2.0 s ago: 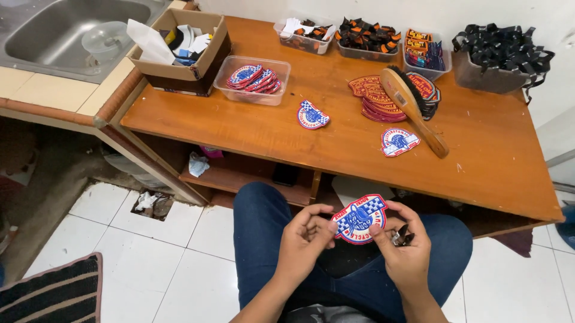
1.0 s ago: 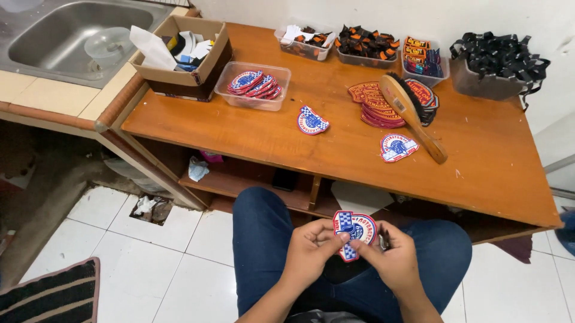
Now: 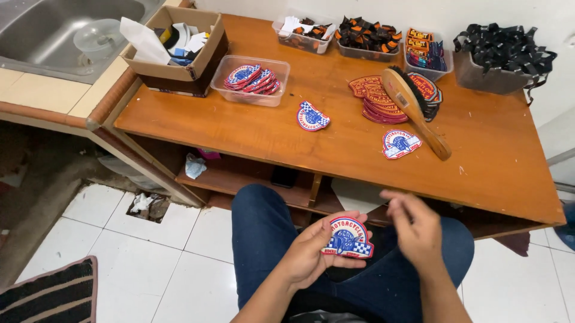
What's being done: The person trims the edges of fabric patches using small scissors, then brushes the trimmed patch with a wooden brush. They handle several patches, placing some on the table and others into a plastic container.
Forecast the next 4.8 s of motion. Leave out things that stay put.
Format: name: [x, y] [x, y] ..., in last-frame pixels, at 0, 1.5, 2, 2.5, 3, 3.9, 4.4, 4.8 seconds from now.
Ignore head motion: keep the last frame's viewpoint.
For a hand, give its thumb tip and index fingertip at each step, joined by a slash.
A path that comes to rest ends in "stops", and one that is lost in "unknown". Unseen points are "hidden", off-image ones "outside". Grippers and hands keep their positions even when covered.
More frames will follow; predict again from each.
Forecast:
red, white and blue motorcycle patch: [347, 239] [320, 205] [318, 207] [282, 226] [293, 226] [281, 225] [298, 223] [292, 219]
wooden brush: [413, 109] [370, 185] [400, 180] [328, 231] [294, 296] [357, 210] [343, 214] [353, 203]
left hand: [331, 223]/[358, 215] [295, 194]/[323, 186] [296, 198]/[313, 195] [259, 206]/[291, 173] [250, 201]/[303, 177] [242, 207]/[302, 174] [278, 198]/[306, 182] [268, 196]/[297, 174]
right hand: [395, 201]/[382, 196] [383, 225]/[387, 207] [411, 215]/[403, 204] [358, 266]/[355, 246] [330, 318]/[324, 299] [375, 251]/[380, 230] [363, 256]/[368, 235] [368, 247]/[374, 228]

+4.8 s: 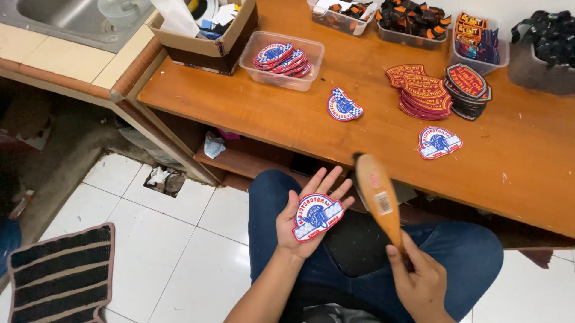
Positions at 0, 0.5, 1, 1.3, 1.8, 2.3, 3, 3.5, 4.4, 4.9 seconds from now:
red, white and blue motorcycle patch: [317, 216] [302, 223] [323, 213] [336, 200] [328, 189] [336, 195] [344, 204] [348, 213] [340, 136] [362, 127]
wooden brush: [383, 205] [345, 231] [301, 310] [343, 235] [363, 246] [386, 257] [377, 262] [416, 183] [460, 114] [466, 125]
small black scissors: hidden hidden hidden hidden hidden hidden hidden hidden [481, 155] [403, 132]
left hand: [294, 189]/[326, 169] [262, 191]/[323, 161] [316, 190]/[320, 160] [326, 195]/[322, 197] [312, 188]/[319, 180] [321, 195]/[330, 187] [332, 200]/[338, 192] [332, 203]/[343, 194] [333, 134]/[325, 119] [349, 118]/[349, 110]
right hand: [392, 250]/[399, 230] [371, 268]/[372, 248] [339, 320]/[329, 305] [370, 268]/[373, 247] [394, 272]/[386, 256] [413, 273]/[398, 260] [405, 278]/[391, 264] [426, 226]/[433, 211] [469, 145]/[481, 140] [372, 137]/[375, 132]

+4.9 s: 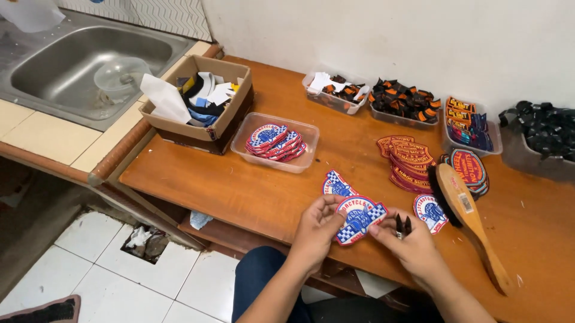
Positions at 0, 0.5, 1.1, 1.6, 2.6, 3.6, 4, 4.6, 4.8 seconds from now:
red, white and blue motorcycle patch: [359, 219] [368, 214] [338, 214] [339, 214] [353, 193] [350, 190] [347, 199] stops
red, white and blue motorcycle patch: [337, 185] [347, 200] hidden hidden hidden hidden hidden hidden hidden
small black scissors: [402, 226] [409, 214] [370, 206] [364, 204] [397, 190] [392, 195] stops
left hand: [345, 211]/[345, 200] [348, 217]/[350, 192] [344, 249]/[341, 184] [347, 243]/[343, 190] [348, 227]/[335, 191] [329, 205]/[328, 186] [335, 209]/[333, 199] stops
right hand: [370, 229]/[373, 223] [383, 212]/[391, 195] [345, 211]/[353, 201] [345, 211]/[348, 194] [368, 191]/[374, 191] [359, 202]/[365, 191] [356, 208]/[362, 197] stops

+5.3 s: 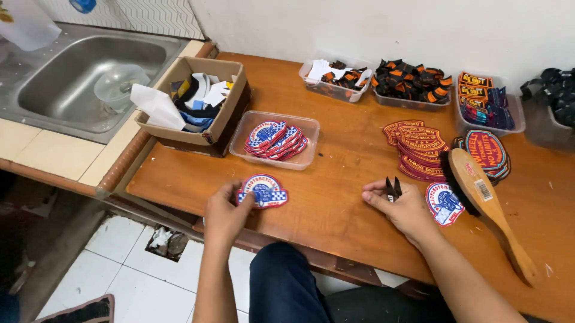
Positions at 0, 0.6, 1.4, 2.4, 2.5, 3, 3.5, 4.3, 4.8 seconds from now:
red, white and blue motorcycle patch: [265, 135] [267, 135] [264, 121] [367, 210] [367, 212] [364, 216] stops
small black scissors: [393, 189] [390, 190] [389, 190] [405, 196] [405, 198] [400, 202] stops
left hand: [252, 194]/[243, 185] [271, 151]/[263, 144] [256, 128]/[254, 123] [369, 227]/[371, 220] [369, 232]/[372, 226] [366, 227]/[365, 224] [358, 218]/[364, 225] [346, 216]/[360, 229] [368, 231]/[368, 231]
right hand: [362, 196]/[365, 186] [363, 195]/[365, 188] [365, 193]/[363, 192] [383, 189]/[397, 214] [381, 191]/[396, 216] [378, 197]/[389, 218] [377, 197]/[374, 210] [378, 196]/[381, 215] [377, 195]/[388, 217]

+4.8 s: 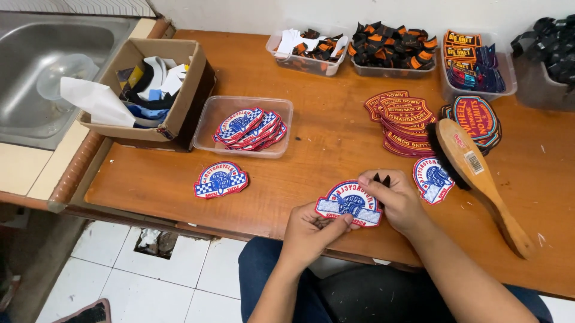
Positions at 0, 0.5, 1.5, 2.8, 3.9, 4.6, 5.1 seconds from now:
red, white and blue motorcycle patch: [349, 204] [342, 196] [327, 187] [338, 203] [341, 200] [290, 140] [243, 117]
small black scissors: [381, 182] [379, 180] [380, 180] [385, 174] [390, 169] [393, 166] [382, 166]
left hand: [352, 218]/[353, 218] [343, 210]/[347, 207] [317, 197]/[329, 194] [341, 213]/[328, 186] [327, 201]/[331, 180] [275, 149]/[266, 136] [218, 117]/[217, 109]
right hand: [359, 178]/[373, 201] [356, 176]/[360, 195] [351, 183]/[346, 172] [355, 176]/[349, 176] [359, 169]/[359, 165] [377, 154]/[366, 157] [364, 162]/[353, 164]

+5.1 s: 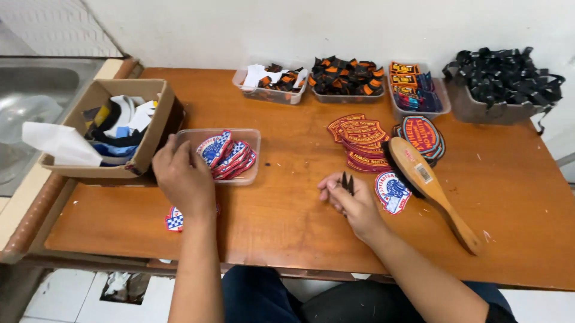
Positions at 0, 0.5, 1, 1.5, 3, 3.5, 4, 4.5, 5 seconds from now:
red, white and blue motorcycle patch: [393, 192] [395, 187] [364, 256] outside [355, 217] [342, 214] [372, 207] [360, 201] [375, 206]
small black scissors: [347, 185] [382, 218] hidden hidden [402, 212] [400, 221] [423, 210] [429, 195] [421, 208]
left hand: [189, 150]/[188, 143] [207, 151]/[210, 153] [269, 177]/[270, 178] outside/[380, 316] [353, 224]/[370, 206] [342, 214]/[360, 208] [372, 218]/[379, 207] [354, 212]/[366, 208] [372, 214]/[382, 205]
right hand: [330, 183]/[321, 185] [367, 217]/[387, 196] [400, 293]/[373, 277] outside [374, 212]/[369, 209] [368, 209]/[363, 213] [389, 201]/[388, 207] [410, 190]/[410, 194] [391, 205]/[384, 216]

